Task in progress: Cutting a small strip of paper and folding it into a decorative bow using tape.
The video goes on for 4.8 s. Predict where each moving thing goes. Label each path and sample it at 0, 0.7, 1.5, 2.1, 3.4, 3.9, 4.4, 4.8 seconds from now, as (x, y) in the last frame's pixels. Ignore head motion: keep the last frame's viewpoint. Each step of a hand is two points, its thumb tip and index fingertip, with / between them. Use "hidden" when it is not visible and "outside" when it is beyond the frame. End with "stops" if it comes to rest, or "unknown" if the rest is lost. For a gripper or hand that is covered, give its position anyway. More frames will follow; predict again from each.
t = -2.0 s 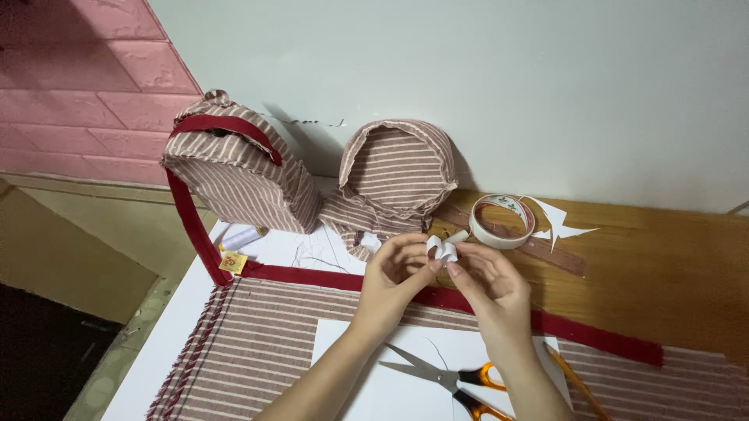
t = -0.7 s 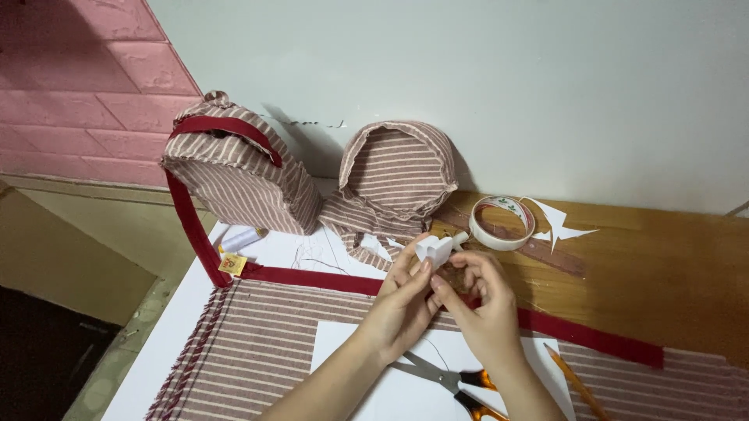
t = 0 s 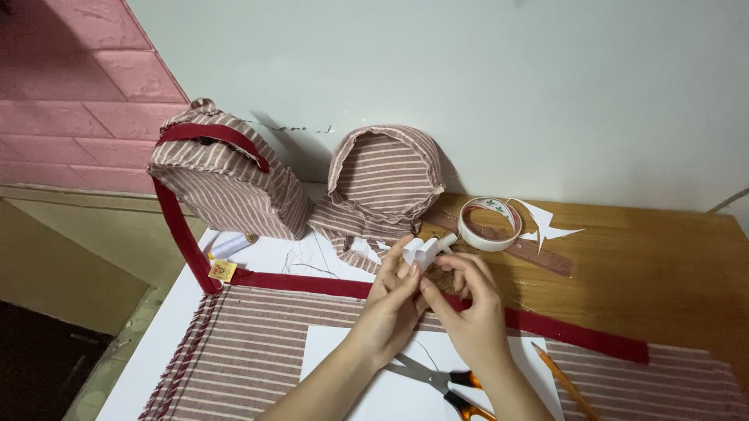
small white paper bow: (420, 253) (416, 258) (426, 259) (427, 264) (431, 263) (434, 267) stops
left hand: (417, 268)/(414, 236) (418, 264)/(406, 231) (425, 269)/(419, 247) (423, 268)/(424, 247) (434, 271)/(426, 245) stops
right hand: (428, 284)/(435, 263) (425, 289)/(430, 273) (440, 267)/(442, 243) (440, 268)/(441, 249) (440, 266)/(443, 251) stops

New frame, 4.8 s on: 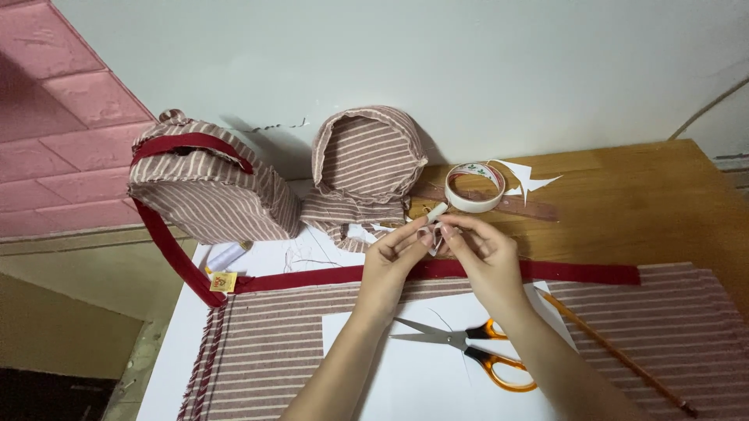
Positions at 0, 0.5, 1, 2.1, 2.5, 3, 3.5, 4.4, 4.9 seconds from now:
small white paper bow: (433, 236) (433, 238) (434, 239) (432, 237) (431, 237) (432, 237) (433, 237) (409, 233) (409, 233)
left hand: (432, 239)/(425, 217) (435, 242)/(426, 218) (436, 243)/(425, 219) (435, 242)/(429, 216) (435, 244)/(427, 217) (436, 245)/(428, 218) (435, 244)/(425, 217) (417, 233)/(391, 200) (411, 232)/(385, 201)
right hand: (442, 231)/(440, 218) (446, 230)/(444, 219) (444, 233)/(442, 221) (442, 230)/(437, 221) (444, 232)/(439, 222) (443, 233)/(438, 223) (441, 234)/(437, 220) (420, 259)/(423, 244) (417, 262)/(420, 251)

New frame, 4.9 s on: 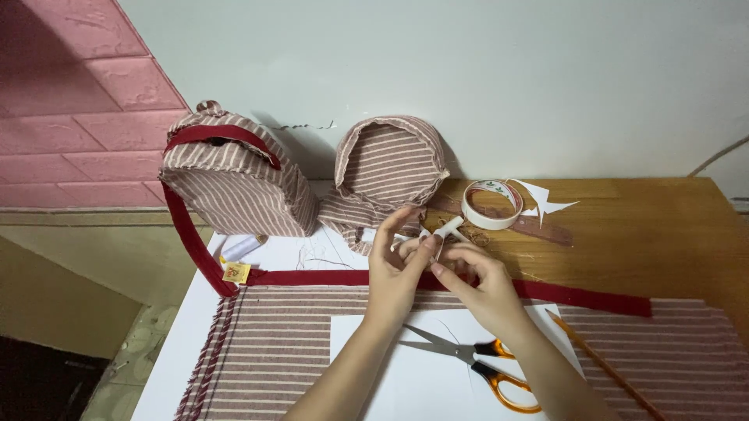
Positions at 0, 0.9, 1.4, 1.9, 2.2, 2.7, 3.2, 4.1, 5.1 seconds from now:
small white paper bow: (428, 242) (419, 244) (421, 245) (438, 237) (458, 229) (454, 234) (446, 225) (444, 226) (455, 240)
left hand: (432, 241)/(408, 208) (424, 237)/(400, 208) (428, 238)/(404, 207) (408, 229)/(403, 205) (421, 235)/(418, 213) (453, 253)/(453, 230) (443, 247)/(445, 236) (443, 248)/(441, 229) (448, 261)/(442, 231)
right hand: (433, 271)/(436, 261) (433, 276)/(435, 267) (436, 275)/(437, 264) (442, 265)/(439, 260) (455, 255)/(454, 241) (455, 260)/(454, 237) (448, 263)/(449, 244) (487, 240)/(488, 229) (473, 245)/(468, 222)

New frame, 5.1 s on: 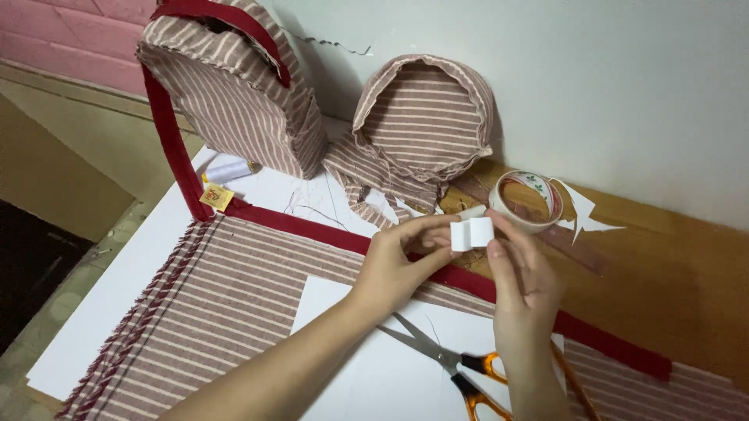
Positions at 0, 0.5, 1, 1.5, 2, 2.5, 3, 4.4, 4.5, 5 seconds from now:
small white paper bow: (472, 235) (470, 243) (477, 243) (450, 211) (434, 185) (433, 198) (432, 192) (420, 179) (421, 184) (418, 186)
orange-handled scissors: (449, 360) (449, 360) (449, 360) (449, 360) (449, 360) (447, 369) hidden (463, 340) (459, 345) (481, 346)
left hand: (456, 256)/(459, 219) (460, 260)/(461, 227) (464, 257)/(466, 235) (436, 226)/(438, 215) (418, 209)/(424, 199) (417, 215)/(427, 206) (422, 210)/(424, 194) (408, 200)/(425, 196) (406, 195)/(414, 197) (404, 195)/(413, 202)
right hand: (492, 248)/(495, 218) (501, 259)/(508, 228) (510, 245)/(498, 220) (497, 263)/(518, 234) (491, 397)/(490, 357) (462, 396)/(475, 354) unknown

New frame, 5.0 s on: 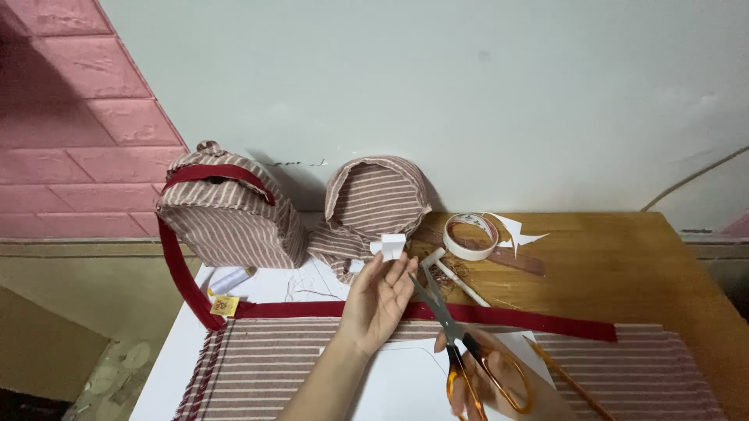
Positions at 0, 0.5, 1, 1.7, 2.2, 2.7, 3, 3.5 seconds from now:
small white paper bow: (390, 247) (405, 254) (412, 257) (401, 251) (392, 244) (400, 247) (405, 250) (408, 253)
orange-handled scissors: (453, 331) (461, 338) (465, 330) (490, 308) (457, 311) (437, 342) (436, 347) (445, 343)
left hand: (381, 257)/(389, 260) (408, 270)/(397, 258) (412, 276)/(396, 255) (400, 265)/(402, 251) (388, 261)/(398, 257) (389, 261)/(402, 256) (390, 263)/(396, 267) (393, 262)/(401, 264)
right hand: (494, 350)/(438, 351) (460, 379)/(446, 356) (462, 370)/(460, 355) (465, 337)/(464, 309) (461, 312)/(432, 320) (449, 368)/(427, 367) (455, 376)/(431, 376) (455, 373)/(446, 376)

